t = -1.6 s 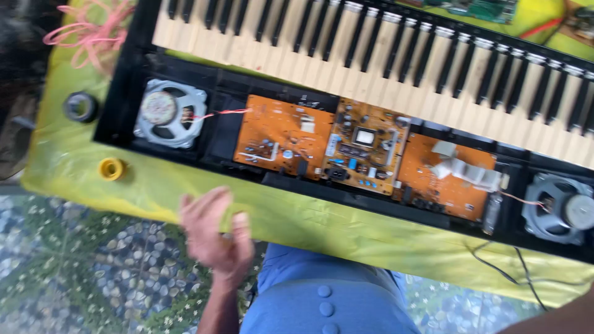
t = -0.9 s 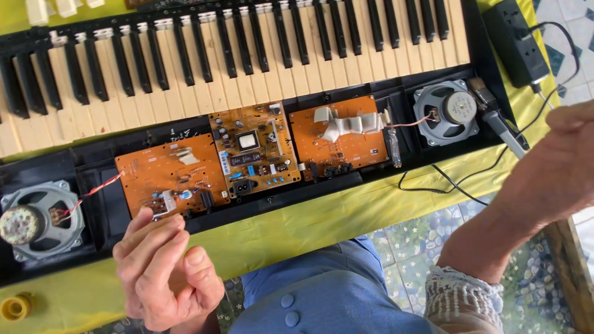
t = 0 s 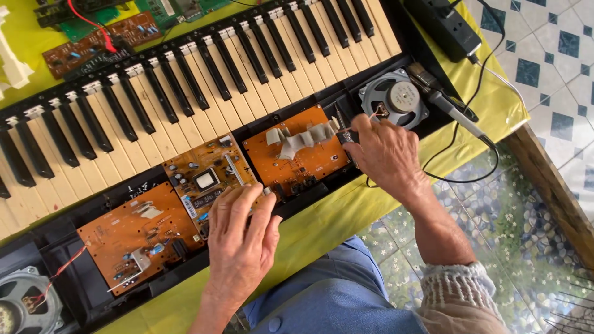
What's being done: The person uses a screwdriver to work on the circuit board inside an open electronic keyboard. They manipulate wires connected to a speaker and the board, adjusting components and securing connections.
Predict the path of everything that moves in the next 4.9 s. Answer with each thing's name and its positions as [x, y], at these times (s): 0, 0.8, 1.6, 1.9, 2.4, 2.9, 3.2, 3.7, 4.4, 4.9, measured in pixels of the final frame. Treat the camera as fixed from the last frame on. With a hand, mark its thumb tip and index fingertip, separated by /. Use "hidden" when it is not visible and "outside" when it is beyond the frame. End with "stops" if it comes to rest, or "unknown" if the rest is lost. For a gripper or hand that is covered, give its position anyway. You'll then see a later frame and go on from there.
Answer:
clear-handled tester screwdriver: [345, 137] [265, 224] [58, 218] [50, 221] [45, 218] [77, 196] [106, 191] [114, 186] [121, 181] [128, 185]
left hand: [279, 214]/[272, 197] [266, 218]/[249, 190] [125, 268]/[98, 258] [141, 255]/[110, 252] [142, 253]/[113, 253] [133, 260]/[114, 253] [136, 257]/[114, 252] [135, 258]/[116, 252] stops
right hand: [347, 144]/[363, 128] [239, 245]/[236, 223] [47, 238]/[38, 233] [40, 242]/[33, 235] [36, 235]/[34, 233] [69, 210]/[67, 208] [98, 204]/[96, 200] [104, 199]/[102, 196] [109, 191]/[112, 184] [117, 197]/[116, 192]

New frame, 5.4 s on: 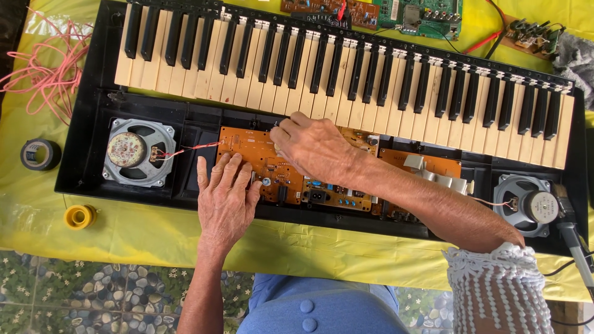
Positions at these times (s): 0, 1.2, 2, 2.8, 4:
clear-handled tester screwdriver: [280, 151] [306, 125] [303, 164] [286, 162] [228, 140]
left hand: [260, 179]/[249, 166] [259, 180]/[249, 165] [237, 186]/[222, 171] [237, 187]/[223, 174] [232, 189]/[222, 175]
right hand: [277, 150]/[282, 141] [298, 133]/[302, 130] [287, 164]/[297, 158] [270, 165]/[275, 158] [223, 143]/[229, 133]

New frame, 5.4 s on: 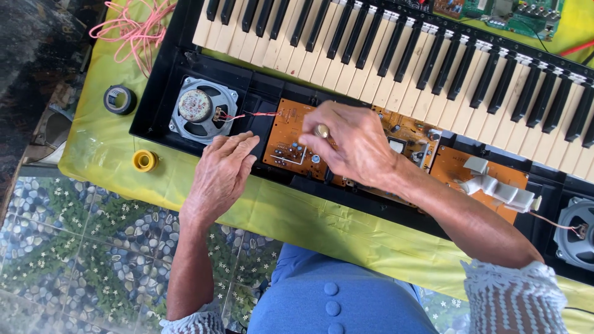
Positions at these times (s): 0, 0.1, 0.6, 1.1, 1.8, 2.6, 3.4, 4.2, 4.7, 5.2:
clear-handled tester screwdriver: [321, 132] [320, 149] [339, 168] [349, 173] [340, 167] [364, 168] [371, 192] [375, 202] [375, 202] [420, 168]
left hand: [254, 158]/[261, 141] [255, 163]/[260, 150] [253, 179]/[251, 167] [278, 175]/[274, 161] [275, 162]/[273, 153] [280, 163]/[277, 155] [281, 166]/[278, 154] [309, 180]/[311, 174] [304, 175]/[307, 169] [295, 146]/[295, 134]
right hand: [305, 136]/[309, 133] [302, 153]/[305, 148] [318, 173]/[324, 168] [332, 177]/[335, 171] [325, 169]/[329, 166] [344, 174]/[349, 167] [352, 196]/[357, 189] [396, 211]/[381, 217] [372, 217]/[378, 212] [396, 174]/[397, 157]

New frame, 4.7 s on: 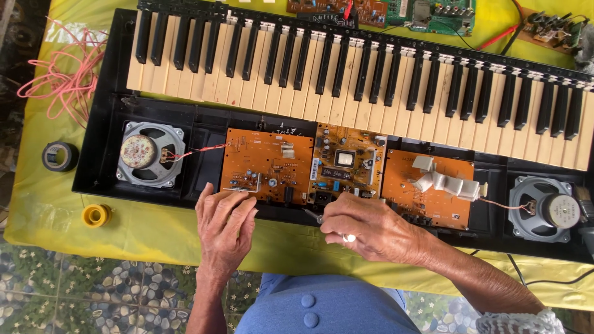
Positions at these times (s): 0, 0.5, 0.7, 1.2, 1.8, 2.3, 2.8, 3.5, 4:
clear-handled tester screwdriver: [325, 222] [351, 187] [318, 147] [282, 114] [315, 94] [300, 123] [313, 130] [302, 117] [310, 119]
left hand: [254, 206]/[256, 200] [239, 179]/[237, 167] [247, 183]/[243, 173] [240, 185]/[236, 176] [225, 188]/[226, 183] [266, 157]/[272, 142] [267, 153]/[271, 136] [268, 150]/[272, 133] [265, 147]/[268, 135]
right hand: [325, 238]/[328, 232] [330, 197]/[329, 180] [299, 157]/[298, 147] [266, 119]/[272, 115] [278, 123]/[288, 130] [281, 131]/[289, 120] [299, 142]/[303, 133] [284, 125]/[283, 118] [295, 127]/[296, 121]

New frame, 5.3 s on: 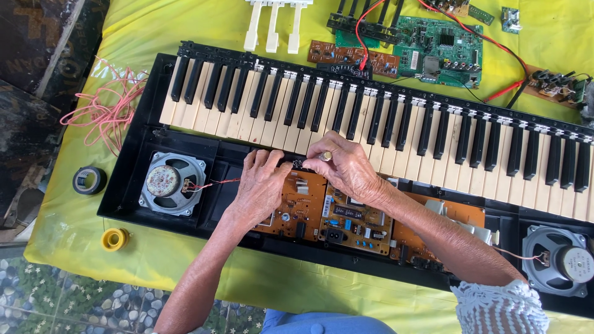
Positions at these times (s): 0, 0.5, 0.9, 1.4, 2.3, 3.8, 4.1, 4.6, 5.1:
clear-handled tester screwdriver: [324, 157] [318, 156] [321, 161] [333, 157] [327, 160] [216, 266] [214, 268] [216, 269] [224, 259]
left hand: [278, 185]/[287, 169] [278, 183]/[286, 168] [276, 184]/[281, 171] [282, 184]/[290, 169] [276, 179]/[286, 165] [210, 259]/[226, 257] [206, 259]/[222, 253] [210, 261]/[228, 254] [242, 252]/[248, 244]
right hand: [307, 161]/[306, 155] [302, 160]/[302, 153] [303, 164]/[303, 157] [315, 160]/[316, 154] [316, 162]/[317, 155] [318, 167]/[316, 174] [303, 173]/[310, 173] [307, 169]/[309, 171] [307, 167]/[313, 168]

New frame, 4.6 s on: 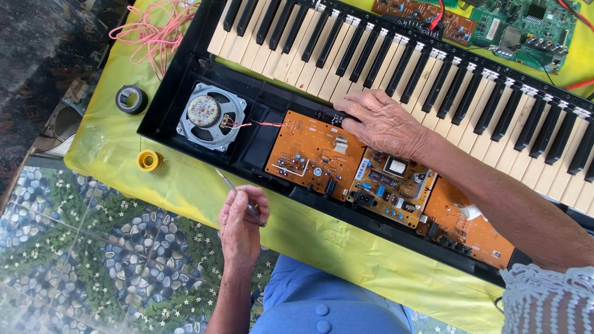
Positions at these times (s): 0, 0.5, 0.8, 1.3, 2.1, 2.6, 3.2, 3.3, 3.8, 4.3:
clear-handled tester screwdriver: [244, 201] [255, 192] [252, 190] [272, 181] [267, 184] [218, 192] [252, 129] [257, 129] stops
left hand: [240, 193]/[257, 191] [274, 189]/[280, 183] [270, 186]/[274, 181] [297, 180]/[296, 171] [289, 185]/[292, 183] [225, 178]/[228, 175] [256, 129]/[268, 133] [262, 131]/[269, 133] stops
right hand: [350, 123]/[352, 124] [351, 120]/[356, 123] [352, 118]/[357, 122] [302, 174]/[291, 177] [280, 185]/[274, 186] [267, 147]/[267, 147] [280, 104]/[290, 105] [280, 101]/[291, 101] [276, 108]/[288, 103] [282, 113]/[291, 109]

